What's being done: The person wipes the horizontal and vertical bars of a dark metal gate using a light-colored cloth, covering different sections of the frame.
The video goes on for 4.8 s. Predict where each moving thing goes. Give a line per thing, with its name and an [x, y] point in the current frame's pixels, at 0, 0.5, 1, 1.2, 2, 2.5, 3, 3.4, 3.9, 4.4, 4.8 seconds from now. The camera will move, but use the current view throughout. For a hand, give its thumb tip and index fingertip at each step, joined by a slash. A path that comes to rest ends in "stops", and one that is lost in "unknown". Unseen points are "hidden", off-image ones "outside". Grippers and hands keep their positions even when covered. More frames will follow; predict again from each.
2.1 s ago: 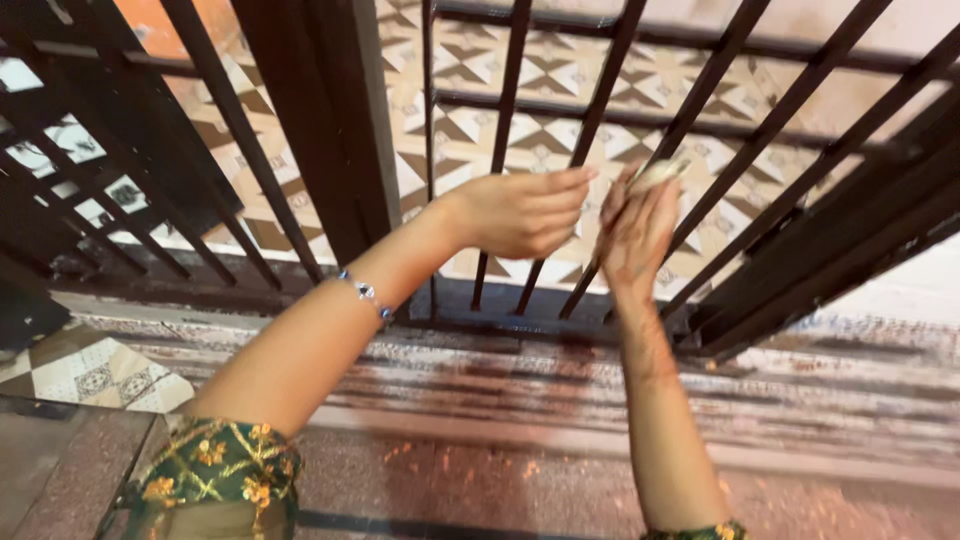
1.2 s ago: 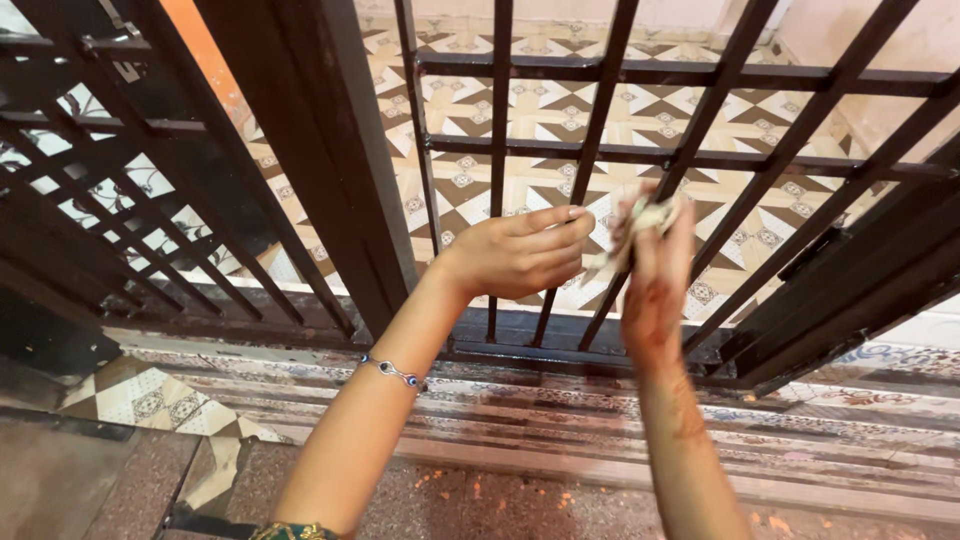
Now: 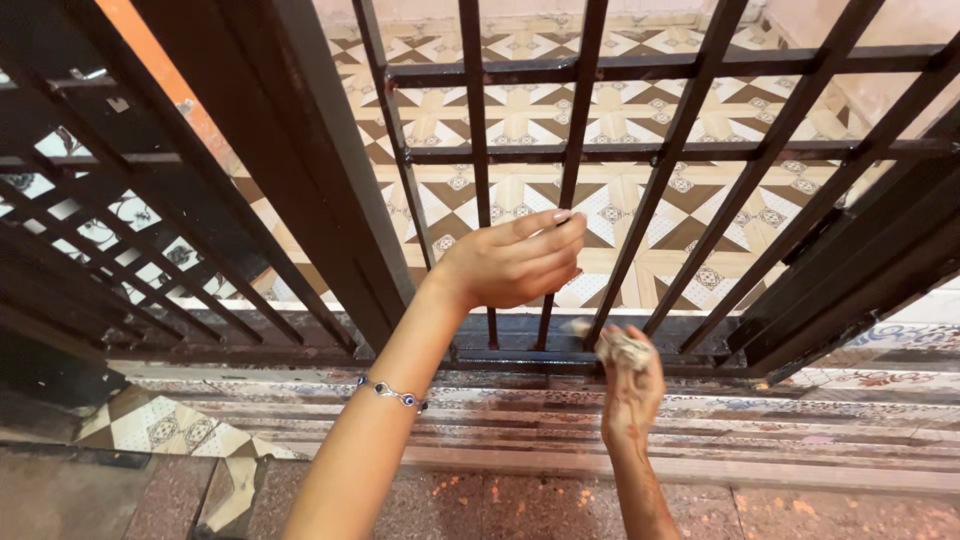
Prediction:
light-colored cloth: [622, 348] [803, 275] [736, 220] [707, 245] [662, 316] [789, 334] [826, 201] [809, 202] [706, 315] [833, 362] [921, 150]
left hand: [575, 260]/[559, 257] [576, 255]/[567, 247] [576, 253]/[560, 252] [573, 256]/[562, 249] [573, 252]/[562, 245] [573, 256]/[561, 251] [583, 254]/[574, 244] [711, 259]/[714, 234] stops
right hand: [623, 348]/[630, 330] [760, 287]/[838, 254] [711, 208]/[690, 224] [697, 239]/[674, 252] [648, 311]/[640, 307] [783, 330]/[796, 308] [811, 208]/[798, 195] [800, 205]/[779, 201] [699, 304]/[687, 312] [831, 362]/[834, 340] [913, 164]/[931, 104]

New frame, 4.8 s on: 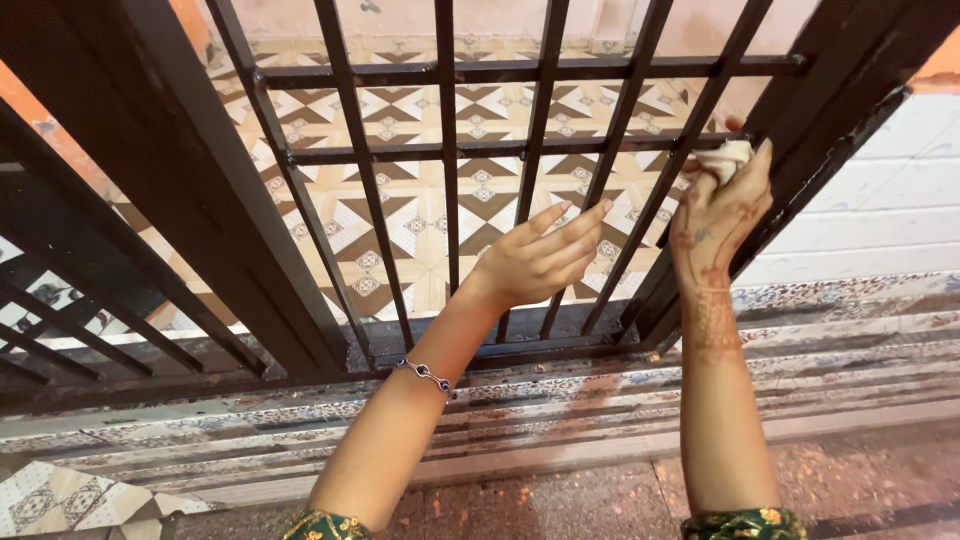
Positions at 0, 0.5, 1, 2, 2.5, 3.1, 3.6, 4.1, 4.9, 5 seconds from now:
light-colored cloth: [725, 159] [664, 251] [636, 294] [653, 358] [631, 332] [616, 315] [611, 329] [602, 321] stops
right hand: [721, 170]/[726, 125] [659, 246]/[664, 216] [633, 290]/[635, 264] [643, 360]/[672, 359] [626, 346]/[630, 334] [621, 345]/[622, 327] [618, 351]/[614, 328] [604, 347]/[602, 316] [599, 350]/[596, 322] [604, 356]/[593, 325]

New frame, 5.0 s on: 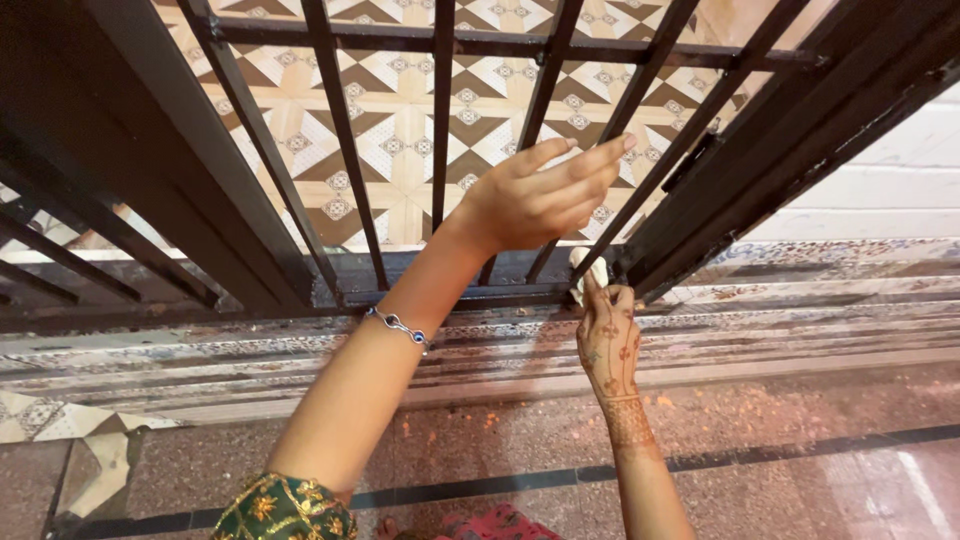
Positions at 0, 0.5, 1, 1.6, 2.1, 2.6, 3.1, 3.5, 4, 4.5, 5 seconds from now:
light-colored cloth: [588, 268] [593, 272] [597, 276] [587, 284] [570, 273] [557, 276] [551, 277] [546, 275] [547, 276] [515, 277] [509, 267]
right hand: [594, 304]/[585, 271] [582, 293]/[606, 257] [594, 298]/[608, 253] [587, 302]/[588, 275] [573, 289]/[577, 272] [546, 312]/[562, 269] [536, 305]/[546, 269] [537, 315]/[542, 273] [533, 304]/[542, 271] [506, 293]/[508, 266] [501, 289]/[497, 263]

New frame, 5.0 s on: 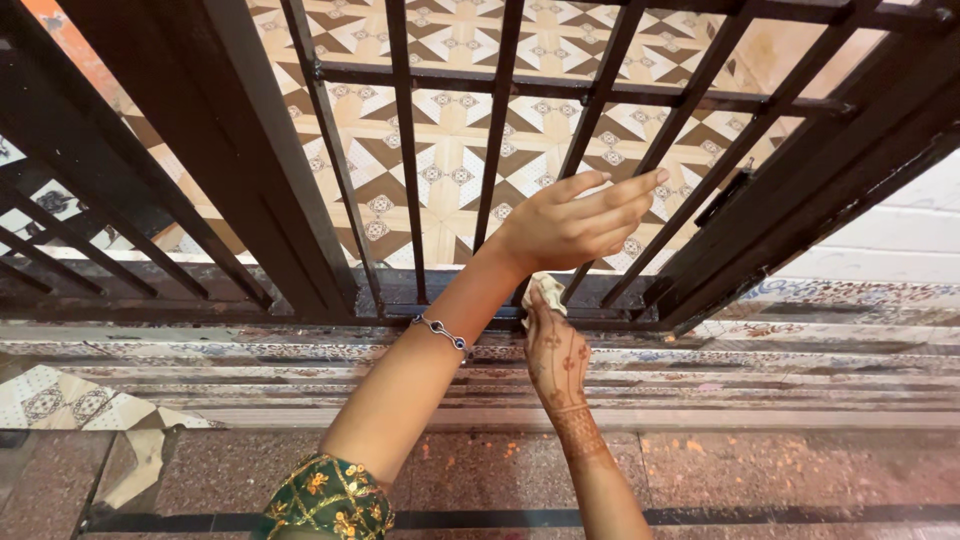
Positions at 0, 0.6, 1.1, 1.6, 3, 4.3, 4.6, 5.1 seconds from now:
light-colored cloth: [545, 291] [538, 320] [600, 296] [599, 317] [484, 305] [508, 297] [457, 297] [458, 301]
left hand: [629, 220]/[635, 216] [628, 216]/[634, 212] [632, 219]/[634, 208] [628, 219]/[638, 203] [585, 251]/[590, 238] [528, 225]/[517, 211] [458, 227]/[493, 207] [433, 223]/[434, 205]
right hand: [535, 312]/[533, 287] [548, 336]/[546, 311] [616, 338]/[618, 313] [612, 334]/[609, 310] [495, 332]/[479, 300] [513, 316]/[505, 289] [462, 339]/[454, 282] [448, 319]/[442, 287]

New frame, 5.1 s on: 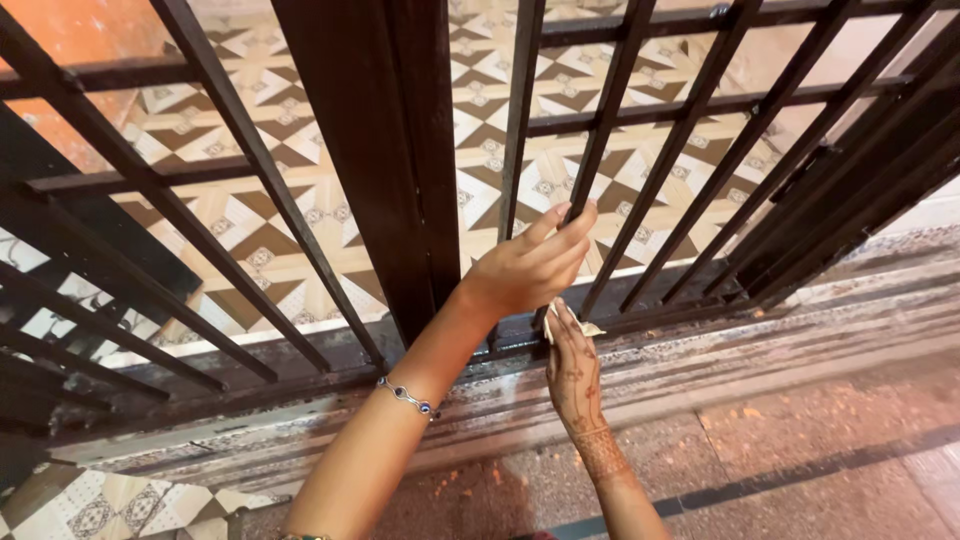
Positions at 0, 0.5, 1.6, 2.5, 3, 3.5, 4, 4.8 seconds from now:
light-colored cloth: [567, 322] [654, 319] [524, 334] [525, 329] [612, 317] [552, 330] [525, 346] [449, 361]
left hand: [577, 251]/[567, 232] [579, 251]/[570, 235] [576, 247]/[570, 236] [577, 240]/[567, 236] [572, 242]/[565, 233] [572, 246]/[565, 237] [526, 283]/[530, 265] [413, 315]/[421, 296]
right hand: [559, 343]/[549, 311] [626, 330]/[629, 308] [518, 362]/[504, 332] [513, 359]/[503, 329] [602, 327]/[598, 320] [519, 335]/[530, 339] [524, 364]/[519, 351] [420, 385]/[437, 359]

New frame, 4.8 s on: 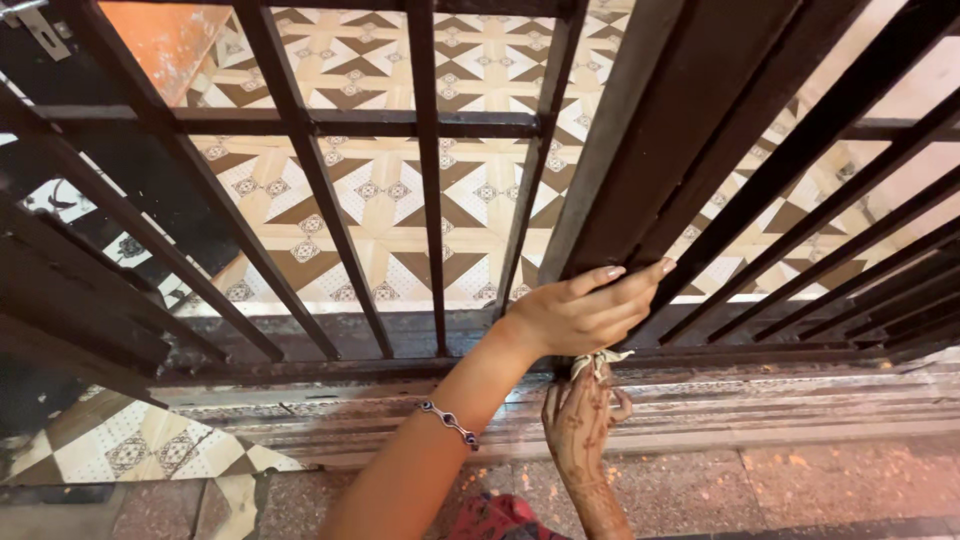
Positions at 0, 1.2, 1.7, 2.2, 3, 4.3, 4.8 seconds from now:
light-colored cloth: [597, 361] [620, 382] [747, 241] [665, 340] [718, 348] [602, 317] [564, 383]
left hand: [638, 309]/[639, 290] [626, 312]/[638, 284] [638, 326]/[639, 306] [645, 327]/[654, 294] [598, 289]/[629, 262] [586, 281]/[600, 257] [567, 284]/[596, 245]
right hand: [560, 383]/[586, 359] [624, 393]/[609, 370] [683, 281]/[701, 224] [613, 339]/[629, 328] [711, 358]/[731, 322] [549, 325]/[590, 292] [567, 408]/[551, 376]

